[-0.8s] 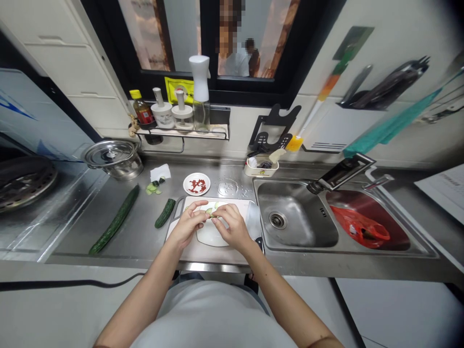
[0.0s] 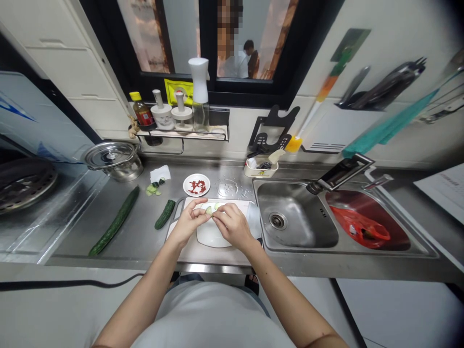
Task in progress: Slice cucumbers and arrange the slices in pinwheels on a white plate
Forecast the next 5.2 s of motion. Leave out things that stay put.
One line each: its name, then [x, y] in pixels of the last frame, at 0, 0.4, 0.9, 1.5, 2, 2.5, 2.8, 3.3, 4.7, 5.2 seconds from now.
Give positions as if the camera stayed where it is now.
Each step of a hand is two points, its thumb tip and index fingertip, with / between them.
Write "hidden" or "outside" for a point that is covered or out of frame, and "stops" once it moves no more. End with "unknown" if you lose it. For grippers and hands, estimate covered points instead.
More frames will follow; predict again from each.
left hand: [213, 214]/[208, 200] [213, 213]/[207, 198] [214, 213]/[211, 199] [216, 213]/[213, 207] [215, 212]/[215, 209] [215, 212]/[215, 210] [215, 211]/[215, 209] [216, 212]/[215, 211] [213, 217]/[220, 212] [207, 212]/[212, 206]
right hand: [215, 218]/[210, 216] [215, 216]/[211, 218] [215, 215]/[215, 221] [222, 211]/[221, 213] [223, 209]/[221, 210] [223, 208]/[221, 210] [222, 208]/[221, 209] [222, 208]/[221, 209] [224, 214]/[222, 214] [230, 209]/[227, 206]

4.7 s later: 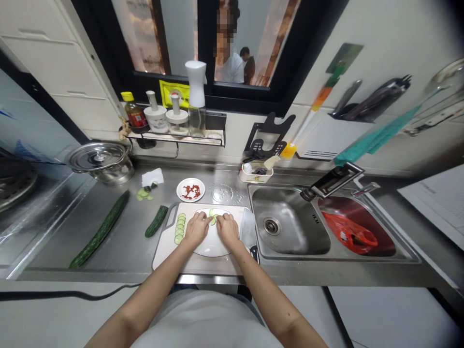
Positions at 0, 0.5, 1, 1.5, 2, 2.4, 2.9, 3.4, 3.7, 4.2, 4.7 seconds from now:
thin cucumber slice: [178, 240] [178, 240] [178, 240] [178, 240] [178, 239] [178, 239] [183, 238] [205, 239] [209, 233] [211, 229] [211, 226]
left hand: [207, 223]/[214, 218] [200, 218]/[206, 212] [175, 225]/[178, 220] [178, 239]/[173, 236] [175, 239]/[175, 237] [173, 240]/[175, 235] [182, 234]/[181, 233] [206, 231]/[203, 226] [203, 225]/[208, 227] [210, 229]/[208, 218] [212, 229]/[209, 216]
right hand: [218, 220]/[216, 220] [225, 215]/[222, 212] [235, 224]/[231, 222] [231, 229]/[227, 228] [228, 231]/[225, 230] [227, 230]/[223, 230] [223, 228]/[219, 226] [210, 235]/[206, 235] [215, 230]/[211, 231] stops

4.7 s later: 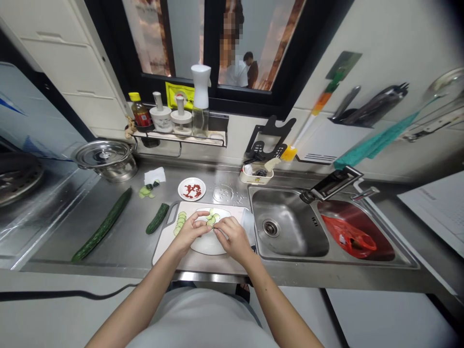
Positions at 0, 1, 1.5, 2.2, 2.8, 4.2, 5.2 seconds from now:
thin cucumber slice: [211, 223] [222, 227] stops
left hand: [212, 226]/[209, 214] [223, 226]/[221, 220] [222, 229]/[223, 223] stops
right hand: [216, 230]/[211, 228] [227, 231]/[224, 235] [229, 232]/[228, 235] [227, 236]/[226, 237] [226, 236]/[227, 235] stops

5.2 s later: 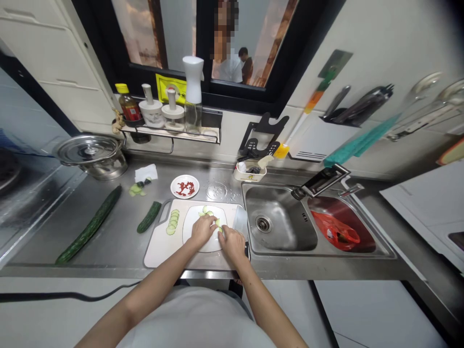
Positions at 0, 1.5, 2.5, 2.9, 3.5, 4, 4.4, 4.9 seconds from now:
thin cucumber slice: [170, 231] [170, 231] [170, 229] [183, 229] [194, 235] [200, 236] hidden hidden
left hand: [215, 224]/[216, 221] [169, 230]/[164, 228] [169, 228]/[166, 230] [183, 227]/[178, 228] [194, 232]/[189, 233] [199, 234]/[201, 230] [207, 230]/[216, 224] [208, 230]/[216, 224]
right hand: [221, 232]/[222, 230] [222, 233]/[220, 230] [230, 231]/[227, 228] [230, 227]/[226, 225] [223, 227]/[221, 227] [222, 228]/[220, 228] stops

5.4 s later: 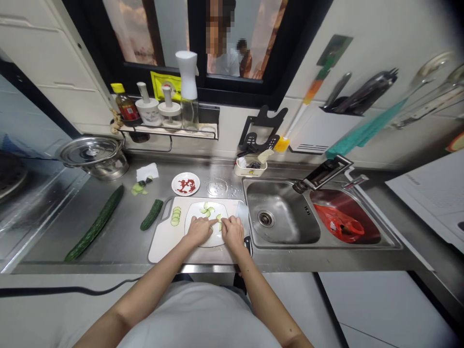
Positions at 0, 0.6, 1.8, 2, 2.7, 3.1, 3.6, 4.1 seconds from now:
thin cucumber slice: hidden [205, 227] [211, 213] [208, 216] [210, 220] [217, 219] stops
left hand: [210, 227]/[218, 219] [202, 225]/[208, 215] [207, 218]/[209, 210] [209, 219]/[209, 210] [211, 222]/[210, 212] [214, 217]/[210, 213] [214, 223]/[215, 220] [214, 222]/[215, 220]
right hand: [224, 224]/[222, 222] [223, 220]/[222, 218] [213, 216]/[213, 218] [212, 219]/[211, 221] [213, 221]/[214, 225] [218, 215]/[219, 217] [223, 219]/[223, 221] [222, 218]/[221, 220]

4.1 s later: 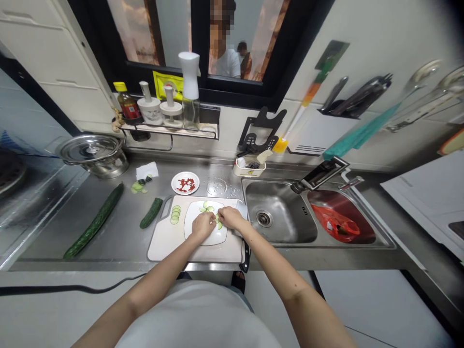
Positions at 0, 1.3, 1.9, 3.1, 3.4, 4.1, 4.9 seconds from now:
thin cucumber slice: [174, 220] [174, 220] [174, 220] [174, 220] [174, 220] [175, 217] [198, 212]
left hand: [213, 220]/[214, 219] [213, 225]/[219, 222] [212, 224]/[219, 222] [166, 217]/[168, 213] [174, 219]/[171, 218] [174, 219]/[174, 219] [198, 209]/[196, 206]
right hand: [221, 217]/[220, 219] [227, 217]/[229, 218] [227, 219]/[228, 219] [233, 212]/[230, 216] [230, 216]/[228, 219] [223, 222]/[221, 225] [202, 207]/[200, 211]

